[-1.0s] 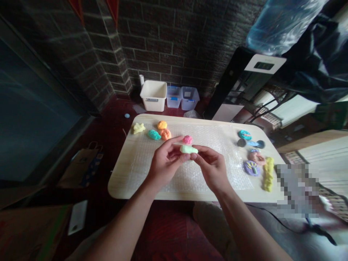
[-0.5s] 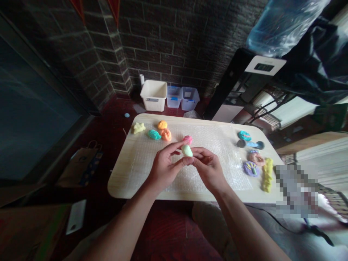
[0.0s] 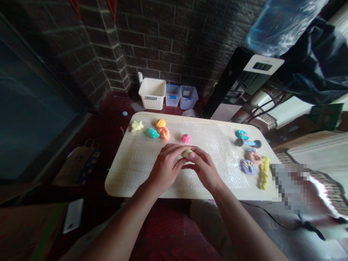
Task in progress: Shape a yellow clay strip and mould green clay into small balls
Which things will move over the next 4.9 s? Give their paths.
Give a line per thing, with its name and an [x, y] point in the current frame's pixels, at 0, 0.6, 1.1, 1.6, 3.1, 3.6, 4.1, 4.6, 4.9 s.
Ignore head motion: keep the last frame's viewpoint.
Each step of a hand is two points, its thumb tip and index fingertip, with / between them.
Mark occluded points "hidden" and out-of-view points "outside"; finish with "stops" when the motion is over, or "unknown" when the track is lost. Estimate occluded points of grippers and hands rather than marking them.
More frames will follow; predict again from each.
light green clay lump: [187, 153] [188, 157] [189, 157] [185, 153] [191, 156] stops
left hand: [187, 157]/[193, 148] [191, 159]/[197, 153] [191, 159]/[197, 153] [186, 158]/[187, 161] [192, 158]/[195, 152] [194, 160]/[198, 154] stops
right hand: [190, 154]/[185, 150] [190, 155]/[184, 162] [192, 155]/[188, 161] [192, 155]/[189, 145] [196, 151]/[187, 160] [196, 150]/[188, 156] [197, 150]/[189, 158] [198, 148]/[189, 155] [197, 152]/[189, 161]

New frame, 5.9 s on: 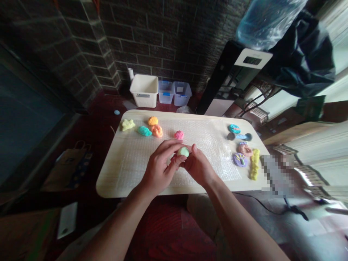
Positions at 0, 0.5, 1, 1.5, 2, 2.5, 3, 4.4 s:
light green clay lump: [184, 152] [181, 148] [180, 147] [179, 150] [177, 152] [177, 150] [174, 151] [174, 157]
left hand: [185, 155]/[188, 147] [183, 152]/[183, 144] [181, 150]/[180, 143] [179, 148]/[181, 142] [180, 149]/[181, 147] [179, 150]/[181, 147] [182, 154]/[180, 147] [178, 150]/[184, 151]
right hand: [192, 146]/[179, 153] [188, 151]/[181, 150] [179, 155]/[183, 148] [180, 152]/[180, 141] [178, 153]/[176, 148] [179, 152]/[176, 150] [179, 151]/[177, 149] [180, 155]/[171, 145]

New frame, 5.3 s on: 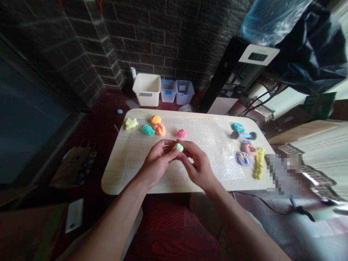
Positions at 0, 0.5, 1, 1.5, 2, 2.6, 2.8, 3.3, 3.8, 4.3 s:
light green clay lump: [179, 147] [179, 145] [176, 144] [185, 147] [183, 149] [184, 151] [183, 153] [184, 150] [183, 147] [182, 147]
left hand: [181, 149]/[180, 144] [181, 147]/[178, 144] [181, 146]/[178, 145] [184, 149]/[189, 142] [185, 152]/[189, 143] [187, 154]/[190, 146] [188, 155]/[189, 149] [187, 154]/[189, 144] [186, 151]/[188, 143] [182, 148]/[187, 141]
right hand: [179, 155]/[176, 140] [181, 154]/[179, 139] [179, 156]/[175, 138] [191, 143]/[182, 149] [186, 148]/[180, 156] [186, 148]/[179, 154] [187, 147]/[181, 155] [190, 145]/[182, 151] [187, 147]/[180, 150] [184, 150]/[180, 146]

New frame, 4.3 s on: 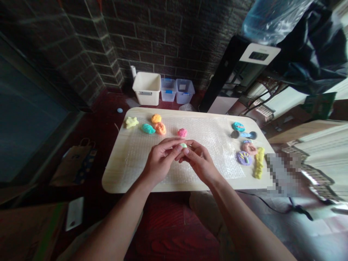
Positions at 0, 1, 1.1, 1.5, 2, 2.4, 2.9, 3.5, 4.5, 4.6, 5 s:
left hand: [183, 147]/[188, 140] [188, 152]/[191, 139] [189, 151]/[192, 142] [184, 146]/[190, 139] [186, 150]/[190, 139] [184, 148]/[191, 142] [190, 153]/[193, 145] [188, 153]/[194, 142] [181, 143]/[181, 140] [180, 142]/[183, 140] [184, 147]/[185, 140]
right hand: [185, 149]/[181, 145] [188, 146]/[185, 146] [189, 147]/[185, 146] [189, 146]/[184, 146] [186, 149]/[185, 147] [187, 149]/[184, 147] [188, 147]/[186, 148] [189, 145]/[187, 147] [188, 146]/[183, 138] [188, 145]/[183, 140] [185, 148]/[182, 142]

